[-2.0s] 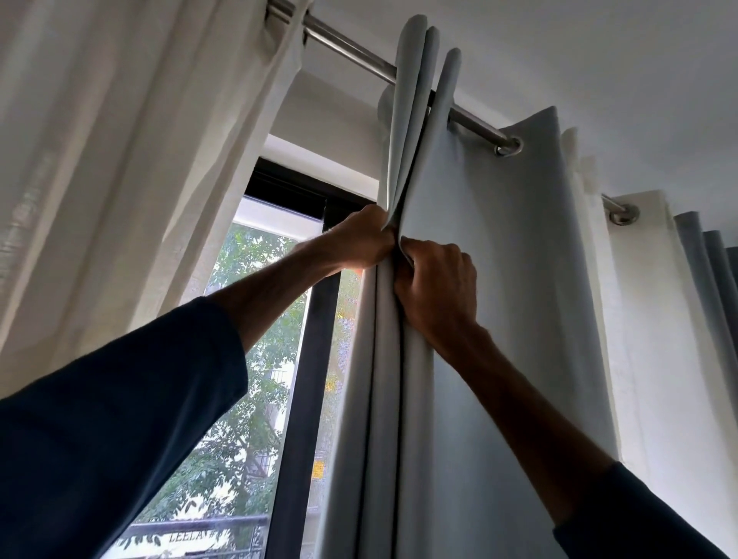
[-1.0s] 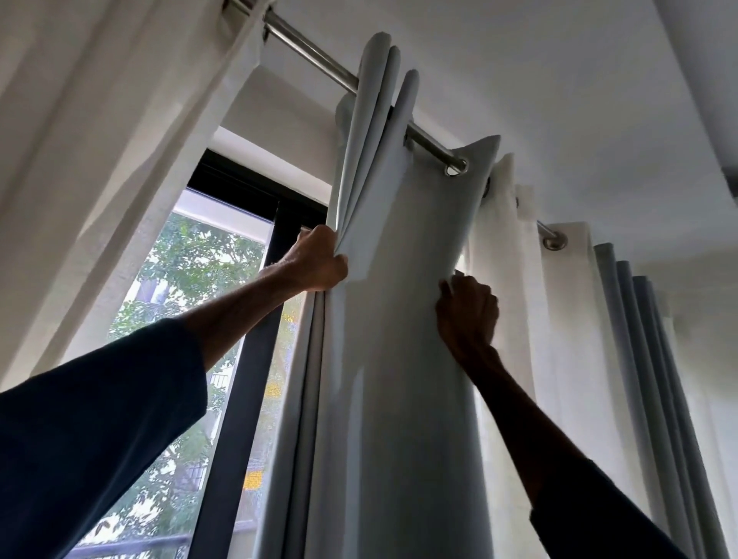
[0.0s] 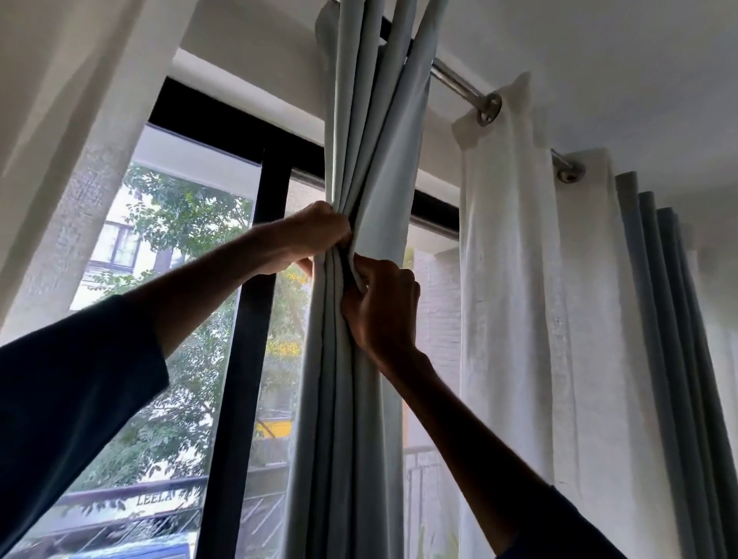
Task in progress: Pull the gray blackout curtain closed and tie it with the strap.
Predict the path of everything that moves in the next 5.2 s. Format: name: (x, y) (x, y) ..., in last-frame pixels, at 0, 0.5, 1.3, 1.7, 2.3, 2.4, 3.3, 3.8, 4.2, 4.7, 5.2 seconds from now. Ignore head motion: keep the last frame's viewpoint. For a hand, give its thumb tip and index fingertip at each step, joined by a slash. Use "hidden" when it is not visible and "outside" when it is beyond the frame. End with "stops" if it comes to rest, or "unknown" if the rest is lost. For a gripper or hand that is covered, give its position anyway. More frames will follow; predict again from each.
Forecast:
gray blackout curtain: (346, 300) (352, 328) (335, 353) (349, 366) (339, 460) (336, 499) outside outside outside outside outside
left hand: (341, 238)/(345, 252) (358, 251)/(342, 240) (378, 284)/(341, 314) (364, 323)/(342, 301) (335, 401)/(295, 394) (322, 432)/(285, 432) outside outside outside outside outside
right hand: (345, 277)/(344, 281) (386, 283)/(398, 270) (346, 382)/(330, 352) (371, 348)/(387, 326) (346, 398)/(358, 400) (336, 446)/(355, 446) outside outside outside outside outside

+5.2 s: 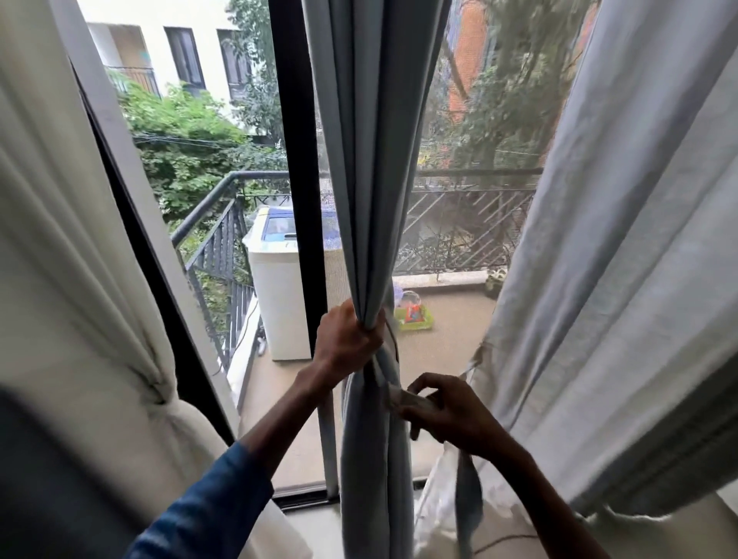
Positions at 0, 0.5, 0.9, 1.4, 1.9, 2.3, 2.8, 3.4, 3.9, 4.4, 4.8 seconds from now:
gray blackout curtain: (369, 259) (370, 253) (365, 259) (360, 263) (353, 269) (355, 270) (354, 262) (360, 242) (354, 245) stops
gray fabric strap: (461, 461) (465, 370) (428, 355) (386, 333) (362, 342) (362, 349) (292, 358) (304, 361) (369, 339) (388, 326) (365, 306)
left hand: (383, 309)/(367, 322) (382, 303)/(362, 312) (375, 296)/(356, 304) (368, 295)/(354, 297) (361, 303)/(368, 307) (362, 309)/(359, 301) (355, 305)/(345, 318) (359, 298)/(344, 310) (355, 288)/(352, 297) (357, 301)/(364, 305) (358, 304)/(368, 299)
right hand: (398, 405)/(408, 405) (420, 339)/(417, 346) (401, 334)/(398, 332) (380, 325)/(384, 320) (345, 329)/(348, 331) (347, 331)/(356, 343) (363, 339)/(378, 320) (315, 347)/(312, 352) (381, 346)/(383, 346) (423, 325)/(426, 317) (395, 293)/(409, 280)

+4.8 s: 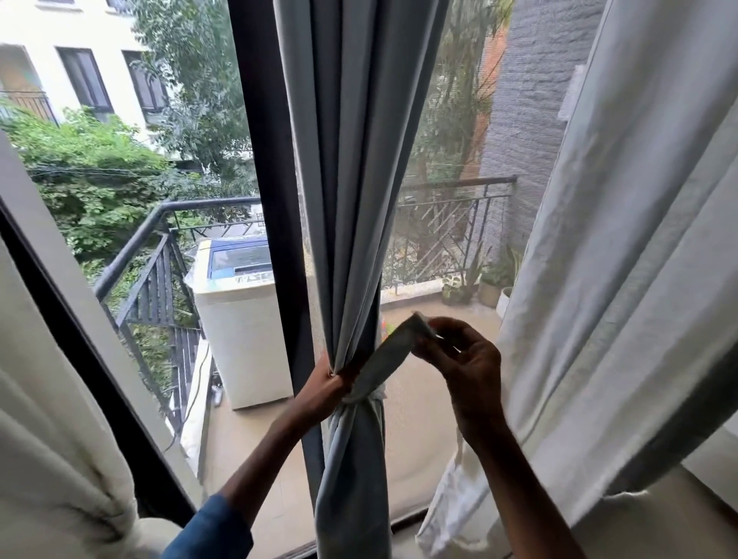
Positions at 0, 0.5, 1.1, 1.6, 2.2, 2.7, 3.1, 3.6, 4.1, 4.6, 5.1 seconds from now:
gray blackout curtain: (349, 282) (343, 282) (356, 290) (332, 275) (370, 277) (379, 300) (361, 294) (356, 294) (358, 302) (370, 311) (412, 332)
gray fabric strap: (381, 363) (357, 391) (361, 404) (348, 384) (367, 411) (376, 407) (371, 383) (367, 374) (366, 393) stops
left hand: (366, 359)/(374, 349) (354, 378)/(356, 379) (363, 383)/(374, 377) (355, 362)/(364, 354) (381, 387)/(389, 377) (385, 376)/(392, 369) (368, 355)/(374, 345) (363, 349)/(369, 351) (363, 358)/(370, 359) (371, 389)/(338, 376) (432, 399)/(413, 428)
right hand: (416, 343)/(427, 325) (377, 369)/(358, 354) (386, 395)/(381, 390) (370, 366)/(359, 360) (374, 415)/(382, 415) (387, 427)/(391, 425) (384, 401)/(390, 396) (378, 389)/(371, 387) (381, 428)/(379, 433) (391, 406)/(390, 406) (467, 407)/(465, 400)

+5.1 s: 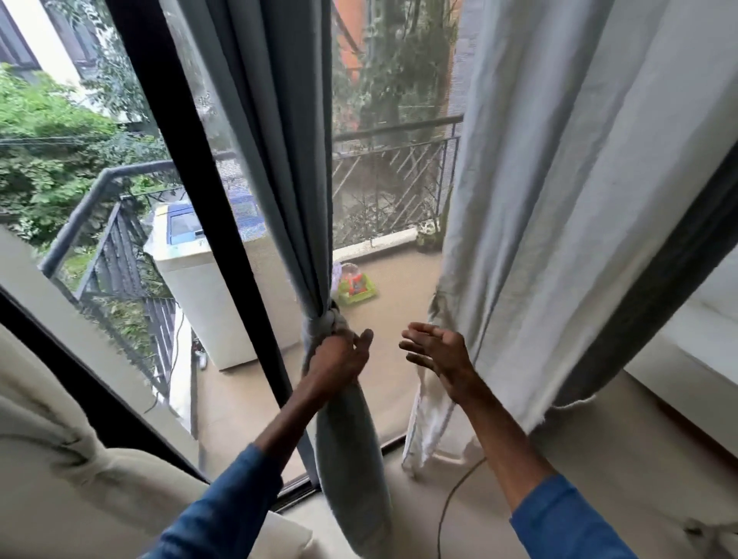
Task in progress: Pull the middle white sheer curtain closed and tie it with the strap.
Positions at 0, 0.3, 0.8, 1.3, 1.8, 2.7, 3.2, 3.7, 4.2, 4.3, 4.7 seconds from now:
white sheer curtain: (553, 219) (553, 219) (553, 219) (553, 219) outside outside outside outside outside outside outside
left hand: (373, 328)/(360, 357) (470, 261)/(458, 262) outside outside unknown
right hand: (409, 332)/(408, 328) (506, 283)/(501, 278) outside outside outside outside outside outside outside outside outside

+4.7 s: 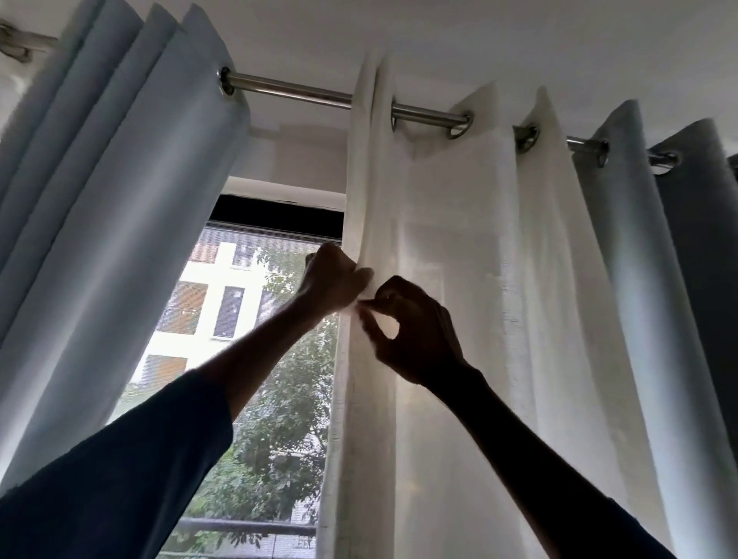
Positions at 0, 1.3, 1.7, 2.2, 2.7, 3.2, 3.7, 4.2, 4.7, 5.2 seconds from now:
white sheer curtain: (461, 317) (438, 313) (452, 327) (456, 325) (451, 322) (414, 321) (388, 336) (406, 347) (406, 341) (400, 346)
left hand: (370, 268)/(351, 292) (349, 265)/(327, 290) (370, 256)/(352, 293) (366, 277)/(345, 288) (366, 280)/(348, 284) (369, 278)/(353, 283) (359, 274)/(342, 295) (390, 269)/(376, 295) (384, 292)/(366, 297) (382, 294)/(375, 280)
right hand: (363, 307)/(367, 308) (373, 287)/(369, 298) (362, 303)/(364, 313) (483, 276)/(541, 257) (512, 268)/(583, 247) (442, 228)/(443, 235) (405, 280)/(400, 274) (396, 314)/(396, 327) (442, 300)/(466, 294) (432, 316)/(438, 304)

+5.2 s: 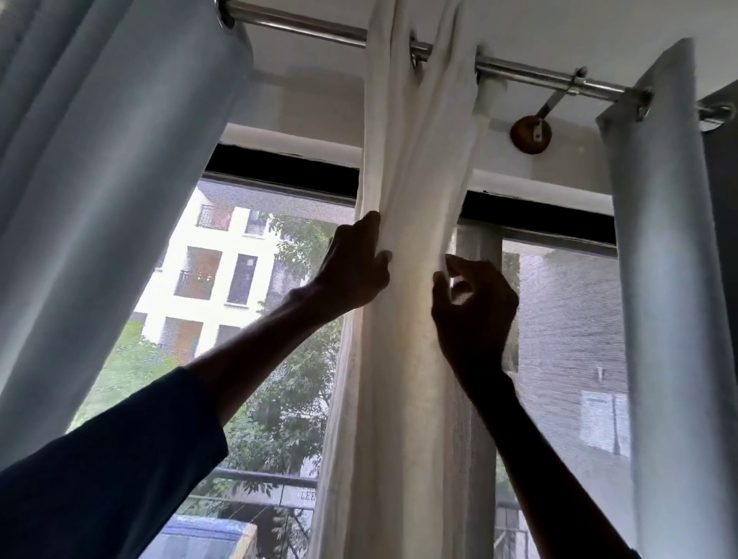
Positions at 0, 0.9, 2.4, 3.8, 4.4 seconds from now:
white sheer curtain: (404, 300) (403, 322) outside outside outside
left hand: (388, 248)/(380, 233) (402, 253)/(397, 256) outside outside outside
right hand: (440, 272)/(447, 260) (420, 284)/(407, 286) outside outside outside

